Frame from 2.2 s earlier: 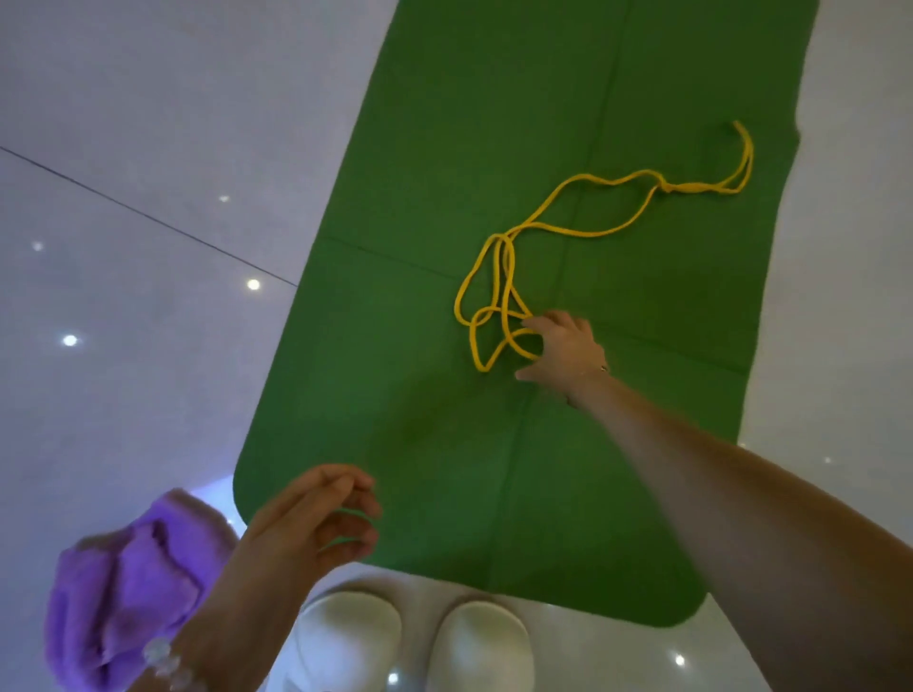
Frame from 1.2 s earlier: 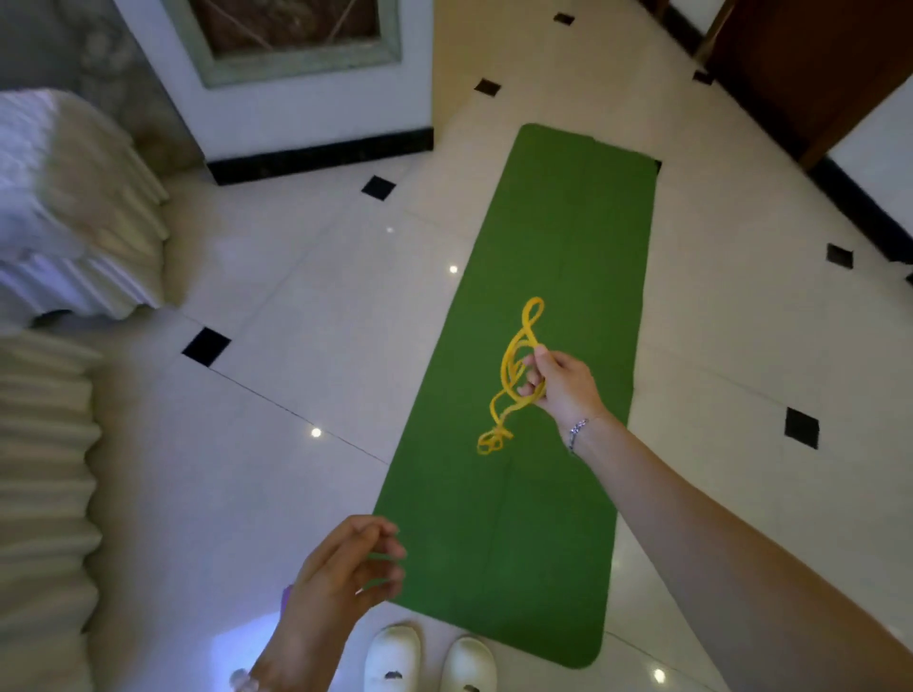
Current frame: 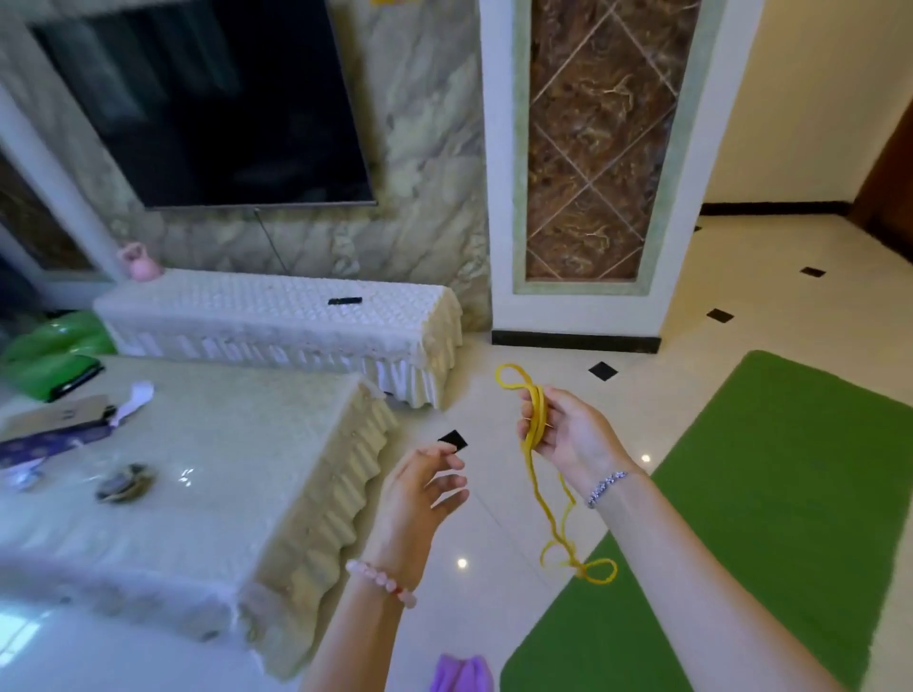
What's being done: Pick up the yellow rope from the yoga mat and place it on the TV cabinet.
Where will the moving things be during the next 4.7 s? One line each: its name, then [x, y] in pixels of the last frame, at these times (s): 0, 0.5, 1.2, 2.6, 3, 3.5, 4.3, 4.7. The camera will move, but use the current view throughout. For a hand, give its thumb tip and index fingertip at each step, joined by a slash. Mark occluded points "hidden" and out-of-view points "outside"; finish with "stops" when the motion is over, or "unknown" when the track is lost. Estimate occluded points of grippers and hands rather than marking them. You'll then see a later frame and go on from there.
yellow rope: [536, 464] [431, 560] outside outside outside outside outside outside
left hand: [439, 449]/[457, 450] [354, 616]/[372, 607] unknown
right hand: [539, 387]/[518, 397] [430, 494]/[410, 507] outside outside outside outside outside outside

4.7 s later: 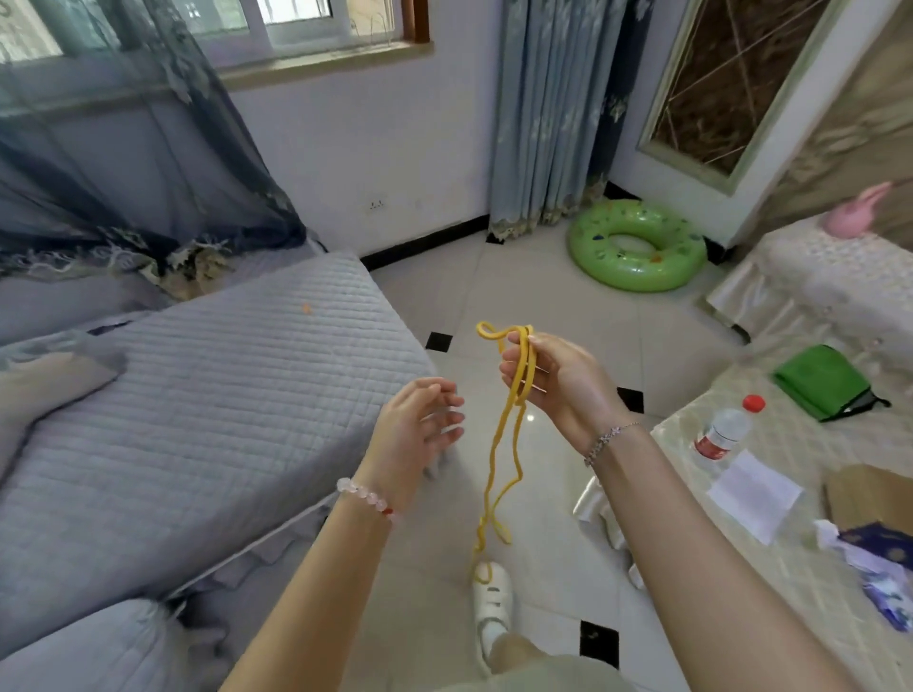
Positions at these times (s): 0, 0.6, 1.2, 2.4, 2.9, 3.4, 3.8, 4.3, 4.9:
yellow rope: [512, 407] [537, 220] [568, 146] [750, 68] [821, 69] [893, 62] outside outside [889, 59]
left hand: [440, 388]/[456, 391] [489, 209]/[499, 207] [535, 135]/[541, 131] [728, 64]/[733, 61] [796, 66]/[802, 62] [873, 61]/[882, 58] outside [860, 98]/[859, 96] outside/[906, 47]
right hand: [527, 338]/[504, 341] [553, 182]/[537, 180] [599, 114]/[585, 110] [779, 49]/[767, 45] [852, 54]/[841, 47] outside outside outside [888, 54]/[892, 50]

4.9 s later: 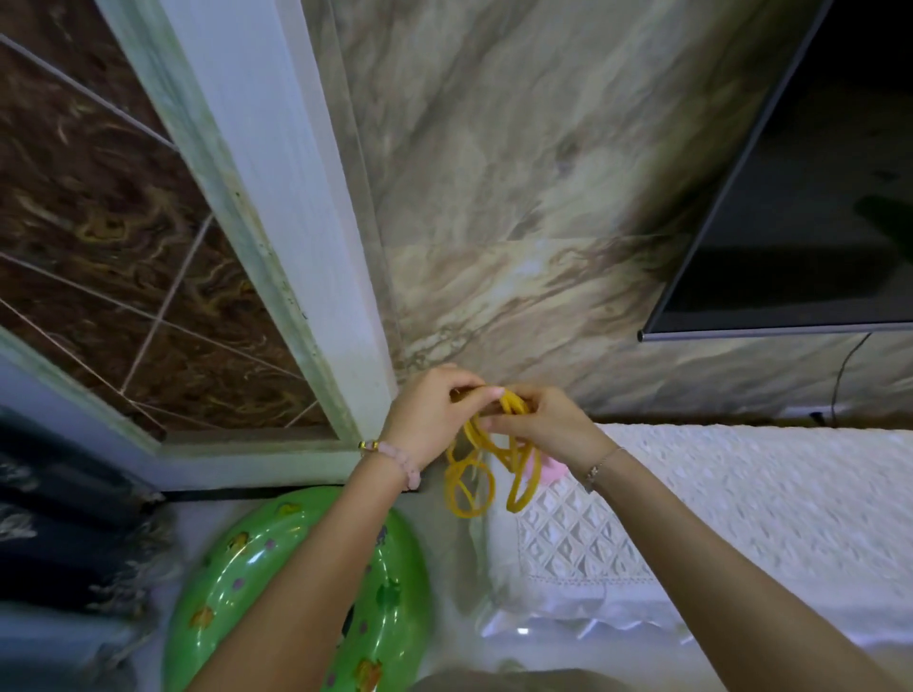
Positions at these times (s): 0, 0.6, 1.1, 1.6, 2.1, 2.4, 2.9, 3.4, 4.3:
yellow rope: [496, 449] [506, 380] [587, 364] [502, 415] [512, 419] [561, 418] [601, 451] [553, 477] [540, 500]
left hand: [502, 386]/[498, 396] [495, 432]/[481, 374] [502, 430]/[504, 435] [489, 410]/[490, 415] [448, 418]/[459, 406] [534, 496]/[532, 434] [530, 462]/[540, 470] [504, 447]/[560, 480] [499, 534]/[515, 528]
right hand: [478, 423]/[477, 412] [523, 332]/[530, 356] [664, 299]/[660, 315] [484, 427]/[490, 410] [514, 409]/[517, 418] [573, 406]/[553, 407] [602, 448]/[601, 448] [538, 501]/[548, 493] [553, 508]/[550, 503]

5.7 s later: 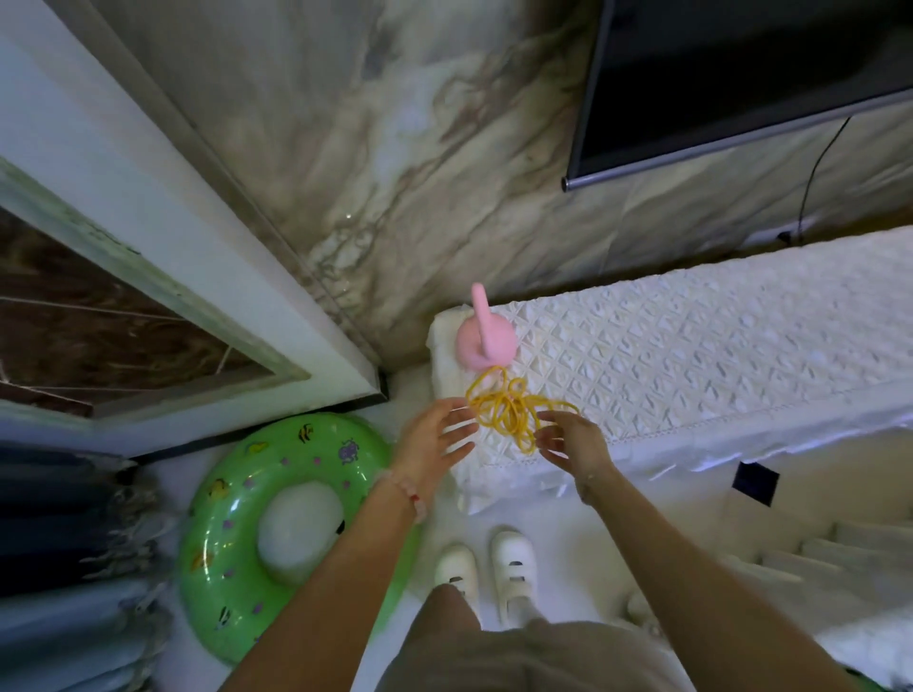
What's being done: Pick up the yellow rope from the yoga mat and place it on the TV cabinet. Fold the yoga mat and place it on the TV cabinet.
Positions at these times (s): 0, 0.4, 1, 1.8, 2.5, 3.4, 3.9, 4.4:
left hand: [455, 405]/[470, 404] [465, 410]/[476, 413] [498, 416]/[510, 426] outside unknown
right hand: [553, 421]/[536, 417] [564, 431]/[543, 426] [640, 510]/[617, 493] outside unknown

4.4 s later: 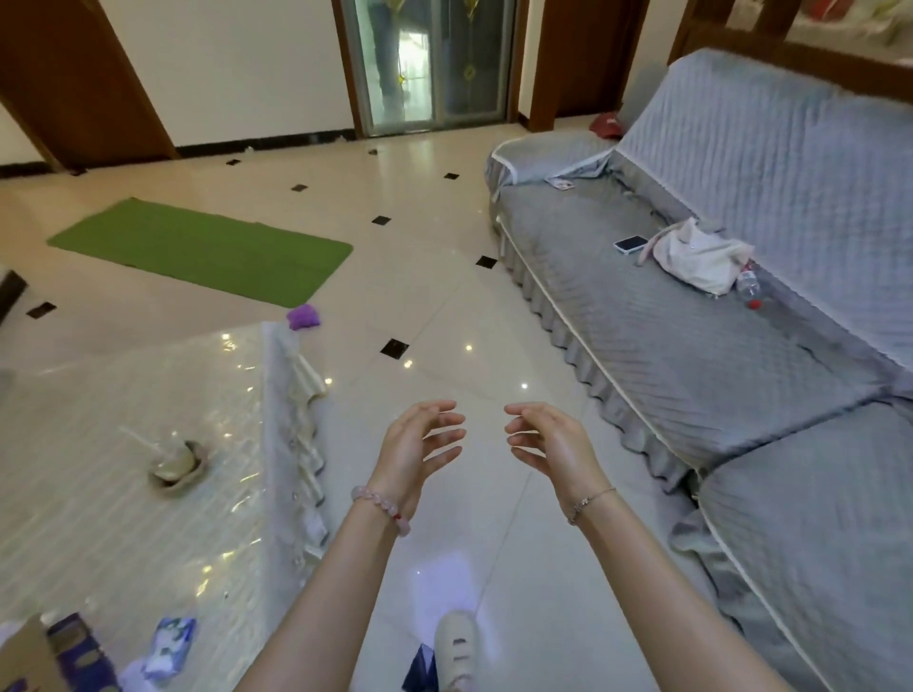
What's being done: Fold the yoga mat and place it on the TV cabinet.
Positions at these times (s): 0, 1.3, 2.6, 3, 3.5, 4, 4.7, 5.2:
left hand: [437, 409]/[458, 406] [371, 170]/[379, 167] [315, 101]/[322, 99] [308, 94]/[314, 92] [285, 81]/[290, 79] [268, 80]/[271, 80] [244, 84]/[245, 82] [203, 74]/[204, 73]
right hand: [523, 412]/[503, 412] [422, 149]/[413, 148] [352, 87]/[347, 85] [340, 82]/[335, 80] [314, 67]/[309, 66] [283, 62]/[281, 61] [248, 66]/[247, 65] [204, 61]/[202, 60]

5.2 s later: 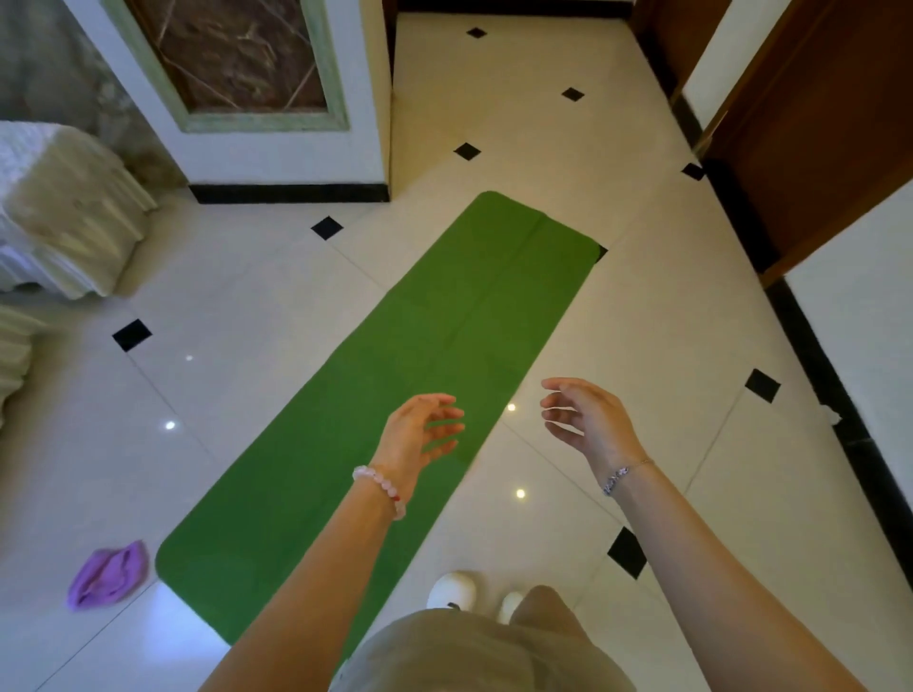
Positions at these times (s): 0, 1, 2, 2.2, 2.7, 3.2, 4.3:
green yoga mat: [414, 371] [414, 371] [414, 371] [414, 371] [414, 371] [439, 352] [379, 304]
left hand: [438, 400]/[453, 401] [609, 175]/[618, 175] [581, 184]/[583, 182] [569, 233]/[573, 228] [544, 352]/[531, 336] [539, 353]/[533, 346] [451, 309]/[442, 292]
right hand: [558, 388]/[542, 385] [692, 160]/[682, 158] [623, 156]/[620, 156] [598, 199]/[596, 201] [550, 322]/[532, 318] [553, 334]/[535, 335] [478, 293]/[463, 287]

